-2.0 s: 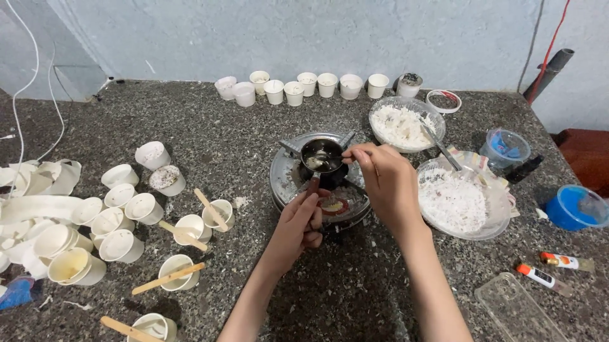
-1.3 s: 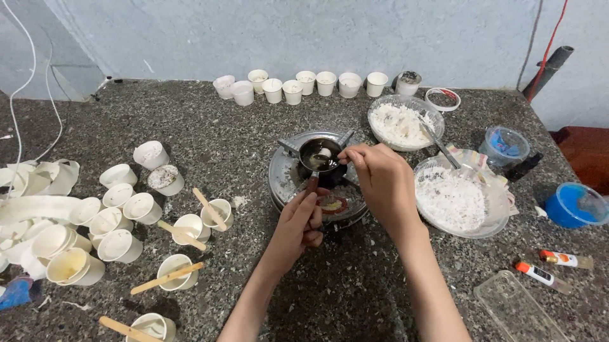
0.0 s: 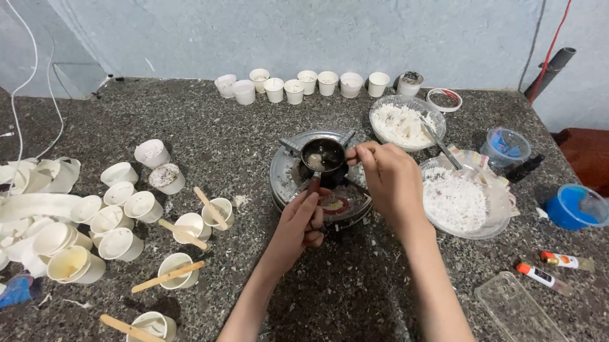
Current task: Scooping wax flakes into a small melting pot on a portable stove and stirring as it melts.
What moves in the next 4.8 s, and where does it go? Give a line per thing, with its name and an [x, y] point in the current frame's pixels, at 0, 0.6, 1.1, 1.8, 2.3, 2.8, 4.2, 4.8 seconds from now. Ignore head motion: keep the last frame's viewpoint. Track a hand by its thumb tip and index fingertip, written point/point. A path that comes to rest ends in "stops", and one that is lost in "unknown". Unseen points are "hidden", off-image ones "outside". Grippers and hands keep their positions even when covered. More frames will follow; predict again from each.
right hand: [363, 146]/[355, 161] [356, 150]/[351, 159] [349, 149]/[340, 163] [364, 147]/[356, 160] [352, 149]/[343, 159] stops

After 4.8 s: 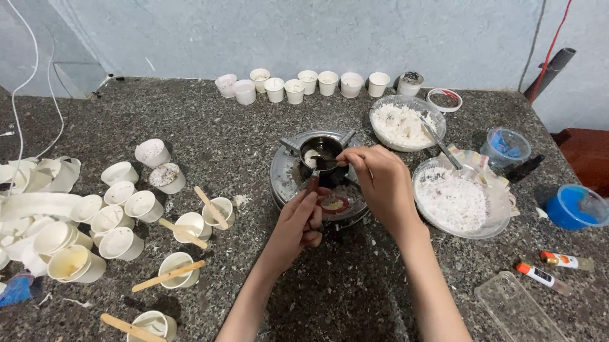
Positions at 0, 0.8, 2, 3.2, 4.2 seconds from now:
small metal stirring spoon: [330, 160] [324, 166] [340, 161] stops
right hand: [352, 149]/[340, 156] [338, 167]/[330, 168] [355, 148]/[346, 162] [364, 142]/[356, 161] [359, 145]/[353, 162]

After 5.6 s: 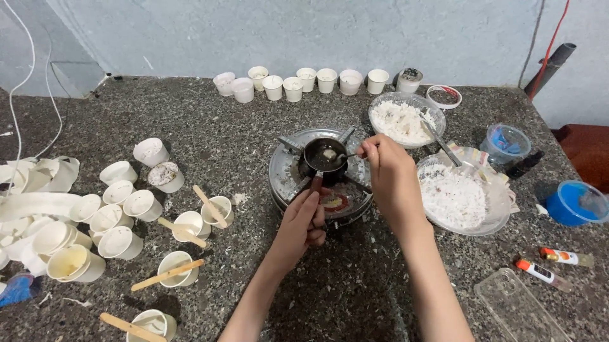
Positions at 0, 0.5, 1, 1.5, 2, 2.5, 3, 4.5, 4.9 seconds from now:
small metal stirring spoon: [349, 155] [345, 154] [346, 157] [346, 155] [334, 158] [340, 160] [344, 158] [333, 157] [339, 157]
right hand: [367, 139]/[360, 151] [355, 146]/[353, 160] [357, 143]/[354, 156] [357, 143]/[356, 156] [345, 147]/[339, 159] [355, 145]/[348, 159] [359, 143]/[354, 157] [345, 150]/[342, 160] [350, 147]/[345, 157]

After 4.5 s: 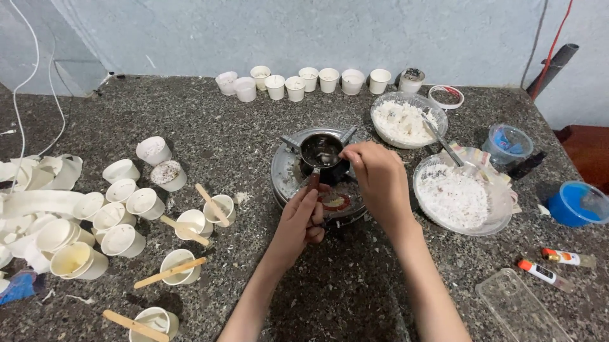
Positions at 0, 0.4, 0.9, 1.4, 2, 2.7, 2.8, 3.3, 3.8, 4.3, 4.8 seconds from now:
small dark melting pot with wooden handle: [322, 153] [323, 153] [323, 153] [323, 153] [324, 153] [325, 152] [324, 152] [325, 140] [320, 148] [313, 145] [312, 147]
small metal stirring spoon: [336, 156] [342, 156] [345, 153] [340, 154] [335, 157] [350, 148] [349, 148] [352, 142] [344, 151] [339, 148] [338, 151]
left hand: [313, 189]/[333, 186] [314, 189]/[334, 188] [314, 190]/[333, 187] [313, 190]/[334, 188] [314, 190]/[333, 187] [315, 189]/[334, 189] [314, 189]/[333, 188] [313, 173]/[332, 177] [306, 183]/[328, 188] [299, 181]/[320, 185] [299, 185]/[318, 187]
right hand: [348, 150]/[344, 159] [352, 146]/[348, 157] [359, 145]/[352, 152] [355, 146]/[347, 151] [351, 146]/[339, 154] [373, 140]/[361, 143] [372, 140]/[360, 142] [375, 139]/[364, 134] [362, 149]/[352, 151] [366, 187]/[369, 193] [332, 237]/[339, 229]

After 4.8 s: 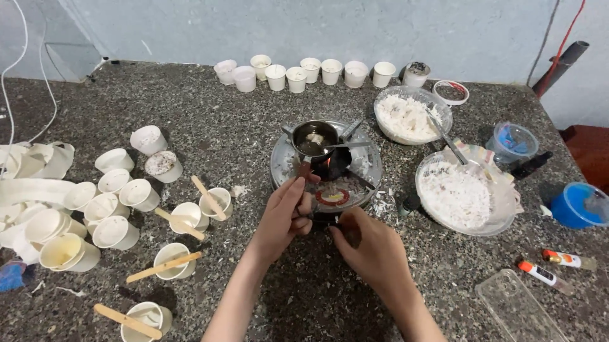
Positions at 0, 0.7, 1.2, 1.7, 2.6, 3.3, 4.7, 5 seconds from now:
small dark melting pot with wooden handle: [314, 141] [323, 144] stops
small metal stirring spoon: [342, 145] [351, 150] [352, 149] [346, 149] [338, 155] [340, 155] [354, 145] [354, 153]
left hand: [300, 180]/[319, 182] [309, 184]/[329, 185] [319, 185]/[338, 188] [317, 185]/[336, 189] stops
right hand: [333, 234]/[340, 225] [347, 221]/[357, 219] [361, 147]/[362, 140] [361, 142]/[351, 146] [358, 143]/[343, 147] [360, 146]/[344, 153] [379, 138]/[365, 139] [378, 143]/[360, 147]

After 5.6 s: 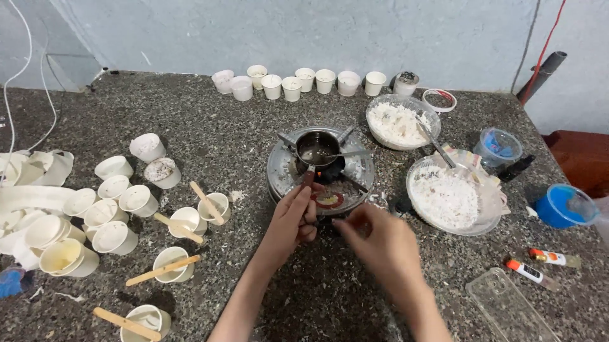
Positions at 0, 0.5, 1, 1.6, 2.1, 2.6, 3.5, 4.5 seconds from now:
small dark melting pot with wooden handle: [317, 150] [316, 139] [315, 133] [319, 138] [323, 146] stops
small metal stirring spoon: [344, 155] [343, 143] [343, 132] [347, 141] [349, 150] [349, 155] [342, 153] [342, 155]
left hand: [307, 189]/[326, 190] [301, 175]/[318, 181] [297, 164]/[316, 169] [304, 170]/[322, 177] [308, 179]/[327, 184] [310, 185]/[328, 189] stops
right hand: [336, 224]/[350, 230] [332, 233]/[343, 235] [332, 232]/[341, 231] [343, 224]/[355, 242] [450, 212]/[445, 218] [408, 217]/[406, 217] [351, 152]/[352, 144] [363, 139]/[347, 146]

